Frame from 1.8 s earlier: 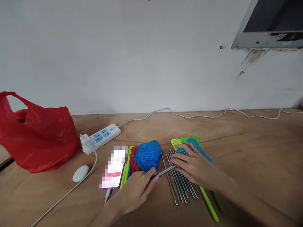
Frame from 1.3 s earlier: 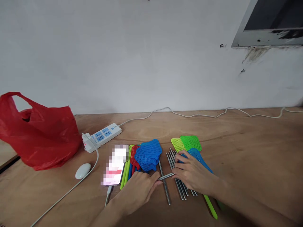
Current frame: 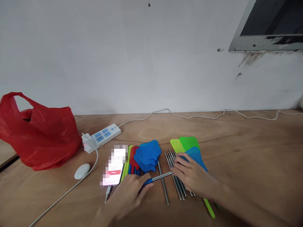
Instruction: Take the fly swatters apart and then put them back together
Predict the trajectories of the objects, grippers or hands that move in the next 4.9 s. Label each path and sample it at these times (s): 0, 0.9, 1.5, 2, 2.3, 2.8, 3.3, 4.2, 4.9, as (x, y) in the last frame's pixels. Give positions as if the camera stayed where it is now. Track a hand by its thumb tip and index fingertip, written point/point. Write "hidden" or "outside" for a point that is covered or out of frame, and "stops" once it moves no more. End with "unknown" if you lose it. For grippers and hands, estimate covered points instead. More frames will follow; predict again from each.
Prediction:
blue fly swatter: (171, 173) (169, 170) (173, 165) (191, 166) (196, 166) (192, 166) (184, 152) stops
blue swatter handle: (144, 175) (144, 175) (144, 175) (144, 175) (144, 175) (148, 180) (145, 186) (148, 185) (151, 168)
telescopic metal rod: (163, 182) (163, 182) (163, 182) (163, 182) (163, 182) (163, 182) (163, 182) (176, 167) (175, 151)
left hand: (152, 183)/(149, 186) (150, 185)/(148, 192) (160, 185)/(160, 186) (148, 177)/(145, 186) (146, 178)/(142, 183) (146, 185)/(144, 189) (144, 189)/(143, 191) (148, 189)/(147, 189) (152, 172)/(152, 172)
right hand: (173, 173)/(171, 174) (192, 152)/(189, 146) (175, 166)/(171, 167) (187, 154)/(187, 158) (190, 153)/(192, 159) (189, 156)/(191, 159) (162, 173)/(165, 174) (174, 160)/(174, 163) (178, 148)/(178, 151)

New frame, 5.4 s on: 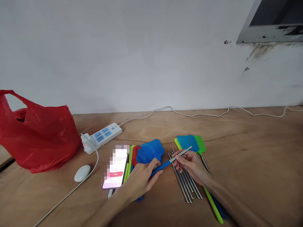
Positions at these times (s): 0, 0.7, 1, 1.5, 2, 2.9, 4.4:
blue swatter handle: (160, 168) (193, 182) (199, 184) (200, 186) (208, 192) (204, 195) (162, 188)
telescopic metal rod: (180, 154) (181, 152) (178, 154) (176, 157) (177, 168) (174, 170) (175, 163)
blue mesh swatter head: (153, 149) (153, 149) (154, 152) (153, 153) (151, 152) (147, 150) (191, 140)
left hand: (160, 171)/(161, 168) (155, 164)/(154, 155) (155, 166)/(152, 153) (155, 163)/(149, 152) (153, 157)/(147, 150) (146, 150)/(142, 141) (154, 156)/(153, 164)
right hand: (176, 156)/(174, 157) (179, 149)/(179, 157) (177, 152)/(176, 161) (176, 154)/(175, 164) (175, 165)/(165, 164) (171, 169)/(162, 168) (180, 152)/(176, 156)

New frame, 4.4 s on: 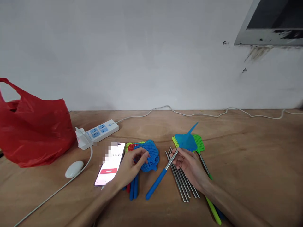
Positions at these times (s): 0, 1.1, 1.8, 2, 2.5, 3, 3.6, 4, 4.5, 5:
blue swatter handle: (156, 184) (146, 171) (145, 187) (134, 187) (135, 182) (147, 183) (149, 181) (152, 179) (180, 189) (204, 197)
telescopic metal rod: (172, 159) (163, 161) (160, 179) (161, 176) (163, 172) (165, 177) (168, 173) (170, 170) (187, 163) (196, 168)
blue mesh swatter head: (188, 135) (185, 148) (192, 160) (197, 154) (204, 155) (197, 161) (197, 159) (195, 154) (194, 138) (188, 141)
left hand: (150, 152)/(149, 160) (156, 168)/(152, 172) (152, 185)/(148, 190) (143, 183)/(138, 190) (141, 182)/(135, 187) (154, 183)/(147, 188) (149, 185)/(148, 184) (154, 183)/(150, 181) (155, 170)/(154, 177) (147, 155)/(148, 156)
right hand: (177, 147)/(173, 153) (186, 145)/(180, 138) (171, 173)/(173, 173) (180, 165)/(183, 169) (188, 164)/(187, 167) (176, 174)/(173, 175) (187, 167)/(180, 171) (184, 165)/(179, 167) (191, 159)/(184, 159) (196, 160)/(193, 165)

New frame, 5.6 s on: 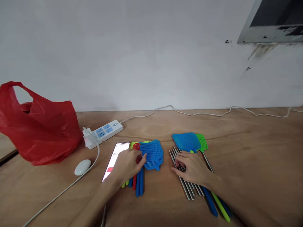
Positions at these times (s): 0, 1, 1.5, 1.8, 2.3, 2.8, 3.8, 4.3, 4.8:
blue swatter handle: (142, 182) (144, 188) (152, 185) (157, 181) (158, 180) (156, 171) (177, 172) (196, 182) (197, 185)
telescopic metal rod: (179, 175) (179, 179) (181, 175) (187, 157) (181, 156) (182, 152) (188, 146) (179, 154) (177, 156)
blue mesh swatter head: (152, 151) (152, 151) (152, 151) (152, 151) (152, 151) (152, 151) (152, 151) (156, 157) (157, 156)
left hand: (145, 154)/(137, 165) (147, 185)/(141, 187) (149, 194)/(143, 194) (149, 191)/(146, 191) (149, 193)/(146, 190) (155, 176)/(151, 181) (157, 167)/(156, 172) (156, 168)/(154, 151) (158, 170)/(153, 153)
right hand: (174, 167)/(179, 168) (175, 171)/(180, 174) (177, 167)/(183, 170) (187, 148)/(187, 153) (183, 151)/(182, 152) (185, 148)/(185, 151) (187, 147)/(183, 153) (178, 151)/(176, 160) (177, 154)/(174, 164)

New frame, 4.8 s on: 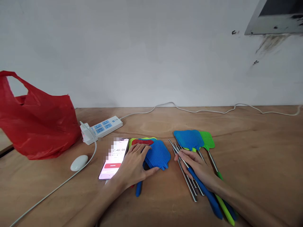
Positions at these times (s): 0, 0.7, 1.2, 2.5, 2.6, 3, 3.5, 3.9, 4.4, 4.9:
blue swatter handle: (201, 185) (212, 189) (212, 189) (212, 193) (213, 193) (199, 190) (152, 182) (149, 173) (150, 172) (153, 184)
telescopic metal rod: (178, 153) (179, 161) (178, 161) (179, 165) (180, 165) (189, 153) (174, 160) (169, 160) (167, 161) (170, 172)
blue mesh swatter head: (157, 153) (152, 144) (151, 143) (150, 145) (151, 143) (182, 124) (199, 137) (194, 142) (189, 144) (198, 152)
left hand: (158, 167)/(153, 150) (152, 150)/(146, 143) (152, 151)/(146, 142) (149, 147)/(146, 135) (148, 145)/(144, 133) (148, 146)/(148, 153) (163, 166)/(163, 172) (162, 167)/(157, 177) (162, 168)/(154, 177) (159, 180)/(155, 186)
right hand: (178, 150)/(175, 161) (178, 158)/(167, 159) (177, 159)/(167, 159) (175, 165)/(168, 165) (176, 162)/(171, 164) (187, 143)/(183, 146) (183, 150)/(178, 152) (191, 146)/(185, 142) (186, 149)/(180, 144) (181, 160)/(182, 164)

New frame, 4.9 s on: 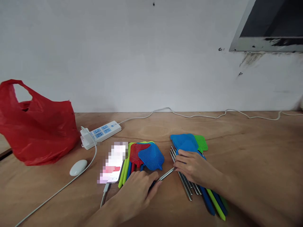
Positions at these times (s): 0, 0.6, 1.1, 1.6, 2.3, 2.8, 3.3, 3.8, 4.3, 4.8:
blue swatter handle: (151, 186) (150, 187) (150, 186) (154, 190) (223, 199) (219, 200) (217, 201) hidden hidden hidden
telescopic metal rod: (167, 174) (168, 175) (169, 167) (173, 169) (205, 164) (200, 167) (200, 167) hidden hidden hidden
blue mesh swatter head: (192, 154) (191, 152) (189, 145) (193, 146) (189, 129) (187, 139) (187, 143) stops
blue swatter handle: (142, 168) (142, 168) (142, 168) (142, 168) (142, 168) (142, 168) (142, 168) (142, 168) (143, 177) (156, 188)
telescopic metal rod: hidden hidden (180, 175) (180, 175) (180, 175) (180, 175) (180, 175) (180, 175) (181, 182) (188, 176)
left hand: (157, 182)/(153, 188) (157, 185)/(153, 194) (155, 184)/(152, 191) (160, 186)/(158, 199) (154, 165)/(154, 171) (151, 162)/(150, 172) (146, 172)/(143, 179) (142, 179)/(139, 183) (141, 180)/(138, 184) (156, 191)/(154, 195)
right hand: (177, 162)/(178, 166) (179, 166)/(177, 170) (189, 162)/(183, 161) (185, 152)/(182, 157) (190, 143)/(198, 159) (190, 150)/(197, 161) (188, 152)/(193, 156) (176, 169)/(178, 169) (178, 171)/(179, 175) (187, 169)/(188, 171)

